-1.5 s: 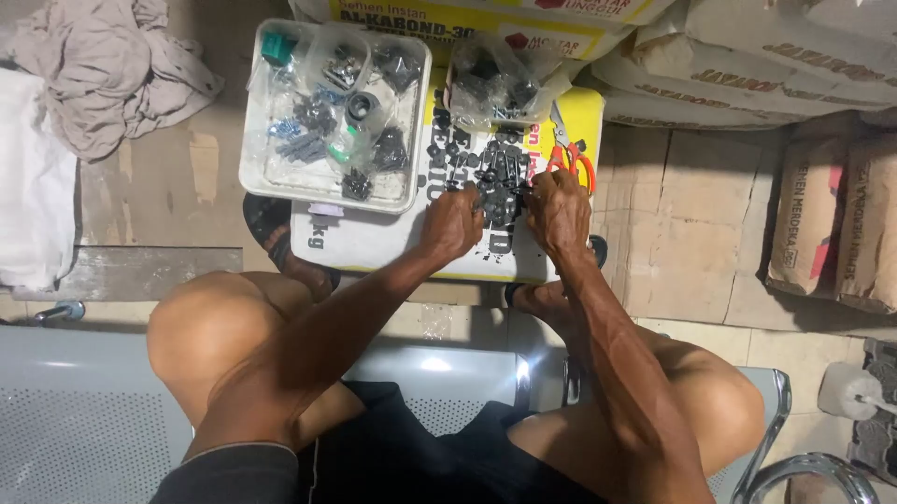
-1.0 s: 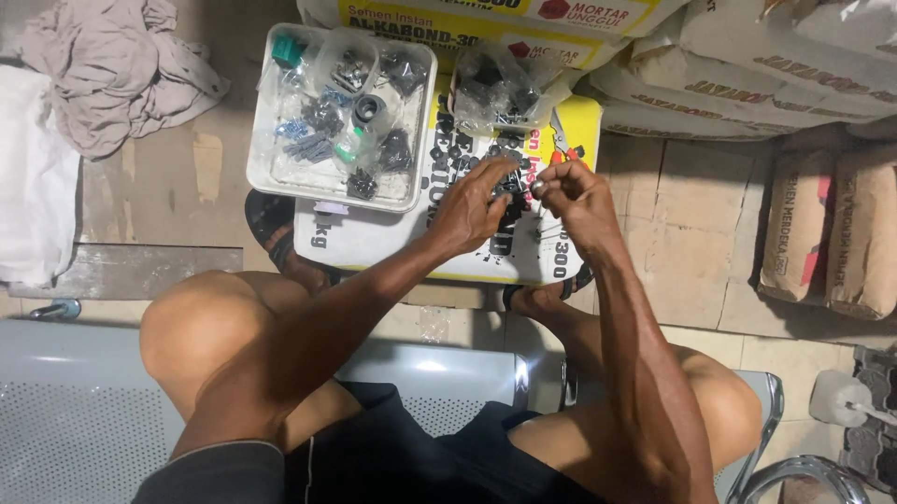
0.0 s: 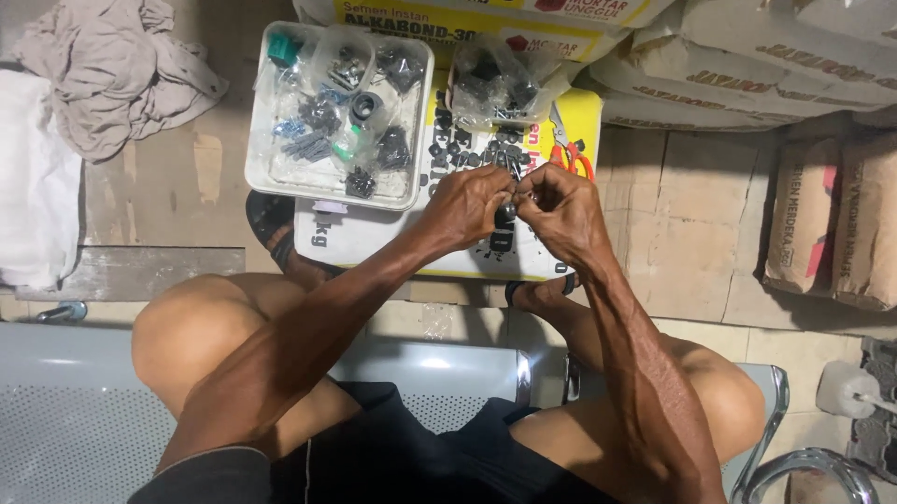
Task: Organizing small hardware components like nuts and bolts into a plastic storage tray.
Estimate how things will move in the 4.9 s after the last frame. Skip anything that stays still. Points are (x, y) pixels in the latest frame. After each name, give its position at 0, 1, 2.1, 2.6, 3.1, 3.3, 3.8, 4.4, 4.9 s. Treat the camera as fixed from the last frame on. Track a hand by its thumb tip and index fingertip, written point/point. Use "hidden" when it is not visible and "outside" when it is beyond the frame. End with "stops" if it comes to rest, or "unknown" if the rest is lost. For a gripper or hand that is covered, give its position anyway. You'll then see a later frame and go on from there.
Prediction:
small metal fastener: (510, 206) (534, 215) hidden hidden hidden hidden hidden hidden hidden
small metal fastener: hidden hidden hidden (530, 186) (517, 183) (513, 184) (520, 167) (536, 219) hidden
left hand: (502, 192)/(505, 199) (524, 193)/(524, 198) (471, 211)/(471, 203) (494, 193)/(497, 171) (496, 179)/(501, 181) (496, 181)/(499, 184) (510, 156)/(497, 148) (479, 194)/(474, 200) (463, 205)/(464, 204)
right hand: (516, 204)/(514, 193) (529, 227)/(540, 221) (527, 200)/(527, 196) (538, 188)/(533, 179) (533, 181)/(532, 168) (533, 185)/(530, 175) (531, 179)/(532, 170) (539, 230)/(545, 227) (550, 242)/(545, 234)

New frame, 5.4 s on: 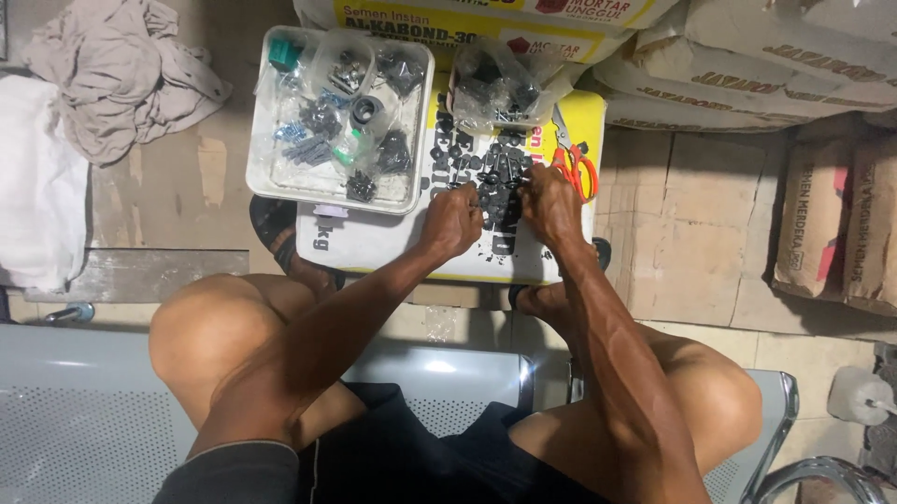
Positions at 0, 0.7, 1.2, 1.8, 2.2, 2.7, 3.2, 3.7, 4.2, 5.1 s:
small metal fastener: hidden (526, 188) (521, 187) (521, 176) (516, 203) (550, 229) hidden hidden hidden hidden
left hand: (474, 212)/(473, 211) (490, 201)/(493, 192) (500, 188)/(510, 194) (505, 185)/(512, 180) (510, 192)/(512, 191) (472, 211)/(472, 209) (470, 214)/(472, 207) (471, 216)/(470, 209) (508, 202)/(513, 198) (467, 200)/(467, 201)
right hand: (524, 194)/(526, 181) (529, 191)/(524, 179) (531, 191)/(526, 179) (534, 188)/(524, 175) (515, 207)/(515, 200) (548, 238)/(551, 231) (547, 219)/(545, 207) (529, 193)/(524, 184) (524, 211)/(521, 205) (557, 219)/(550, 220)

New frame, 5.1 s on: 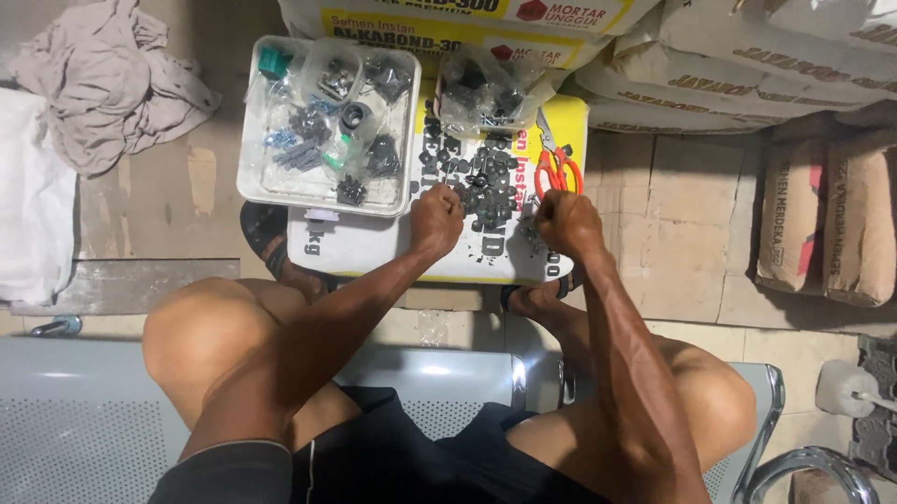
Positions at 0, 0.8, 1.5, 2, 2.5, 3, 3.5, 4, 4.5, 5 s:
small metal fastener: hidden hidden (514, 196) (499, 207) (502, 200) (517, 225) hidden hidden hidden hidden
left hand: (454, 203)/(454, 204) (460, 207)/(461, 201) (495, 197)/(503, 197) (490, 206)/(495, 215) (492, 195)/(494, 191) (475, 202)/(476, 206) (456, 208)/(456, 199) (454, 210)/(455, 208) (490, 188)/(494, 186) (490, 190)/(493, 194)
right hand: (542, 219)/(535, 220) (483, 187)/(479, 177) (522, 193)/(522, 185) (507, 213)/(504, 207) (510, 208)/(507, 198) (522, 235)/(522, 225) (516, 212)/(514, 206) (489, 195)/(486, 191) (504, 185)/(502, 177) (504, 193)/(504, 191)

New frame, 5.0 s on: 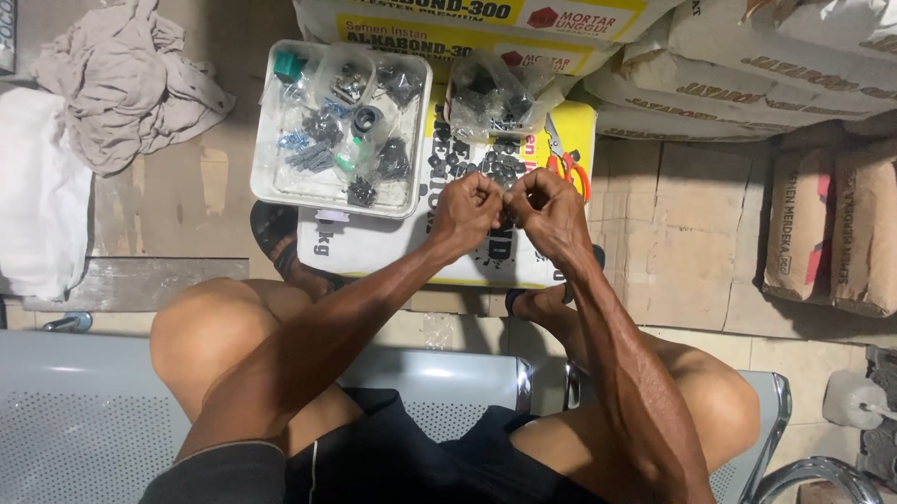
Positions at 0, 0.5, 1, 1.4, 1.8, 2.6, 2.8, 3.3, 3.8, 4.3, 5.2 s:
small metal fastener: (505, 197) (508, 204) (523, 205) (533, 213) hidden hidden hidden hidden hidden hidden hidden
small metal fastener: hidden hidden hidden hidden hidden (513, 196) (526, 187) (517, 206) (512, 187) (523, 220) hidden
left hand: (498, 193)/(501, 197) (496, 198)/(501, 199) (510, 204)/(513, 206) (467, 214)/(470, 217) (465, 219)/(466, 218) (495, 200)/(508, 184) (506, 202)/(516, 197) (499, 205)/(503, 211) (504, 181)/(498, 177) (500, 205)/(499, 214) (452, 227)/(453, 225)
right hand: (512, 196)/(512, 194) (506, 208)/(508, 201) (526, 220)/(527, 217) (535, 214)/(538, 215) (512, 203)/(513, 203) (520, 194)/(519, 186) (533, 191)/(532, 177) (526, 204)/(526, 197) (514, 200)/(518, 190) (518, 233)/(522, 223) (463, 200)/(462, 188)

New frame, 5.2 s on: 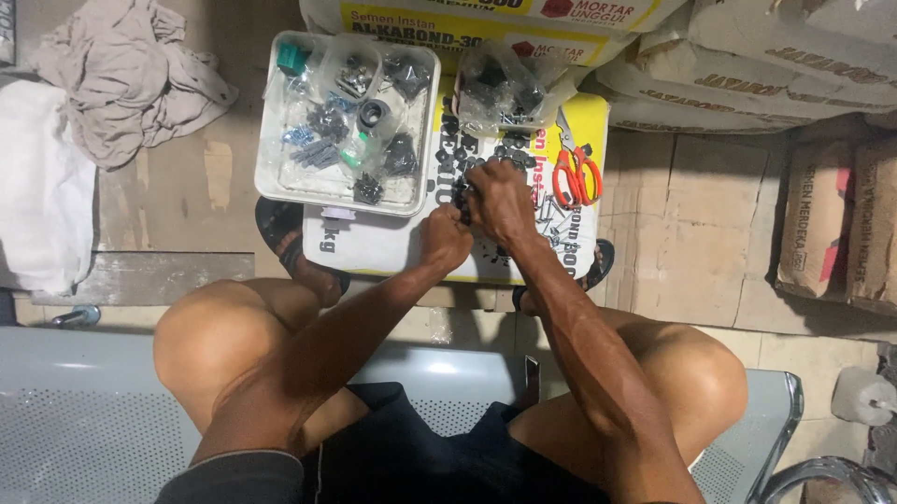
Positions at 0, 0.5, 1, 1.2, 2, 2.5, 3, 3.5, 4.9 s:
small metal fastener: hidden hidden (524, 203) (528, 196) (528, 176) (538, 177) (531, 181) (541, 189) hidden
left hand: (459, 223)/(461, 222) (459, 223)/(462, 221) (513, 198)/(517, 199) (519, 191)/(523, 187) (518, 184)/(526, 179) (527, 187)/(539, 178) (521, 183)/(527, 181) (528, 180)/(534, 179) (463, 225)/(468, 212)
right hand: (471, 196)/(471, 183) (476, 181)/(477, 181) (535, 204)/(527, 199) (540, 194)/(532, 186) (530, 178)/(533, 174) (542, 181)/(545, 176) (537, 185)/(541, 183) (545, 192)/(547, 191) (560, 248)/(558, 246)

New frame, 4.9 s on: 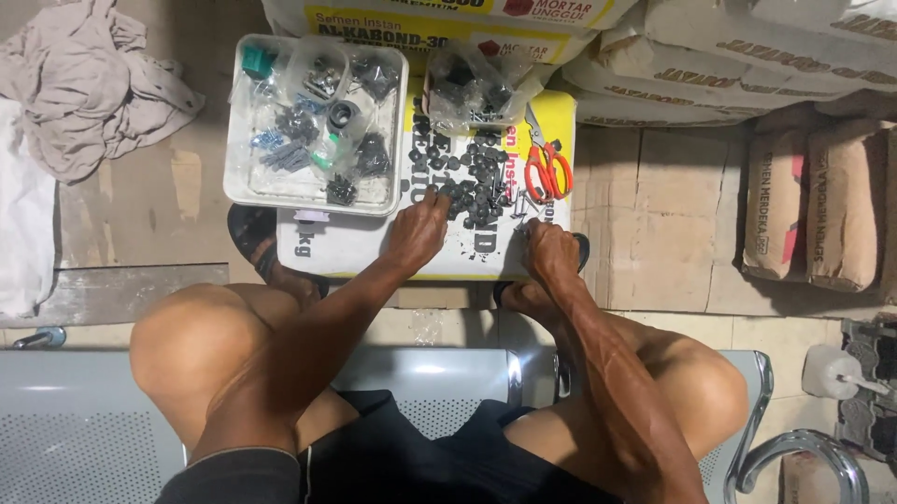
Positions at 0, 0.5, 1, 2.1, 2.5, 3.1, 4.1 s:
small metal fastener: hidden hidden (528, 226) (488, 197) (488, 193) (490, 188) hidden
left hand: (437, 221)/(440, 208) (464, 227)/(465, 227) (464, 228)/(460, 235) (470, 187)/(473, 174) (469, 181)/(469, 172) (481, 187)/(490, 183) (462, 248)/(450, 251)
right hand: (532, 239)/(532, 239) (531, 243)/(526, 236) (538, 228)/(528, 231) (495, 203)/(492, 192) (497, 199)/(490, 191) (498, 194)/(489, 190) (491, 210)/(492, 206)

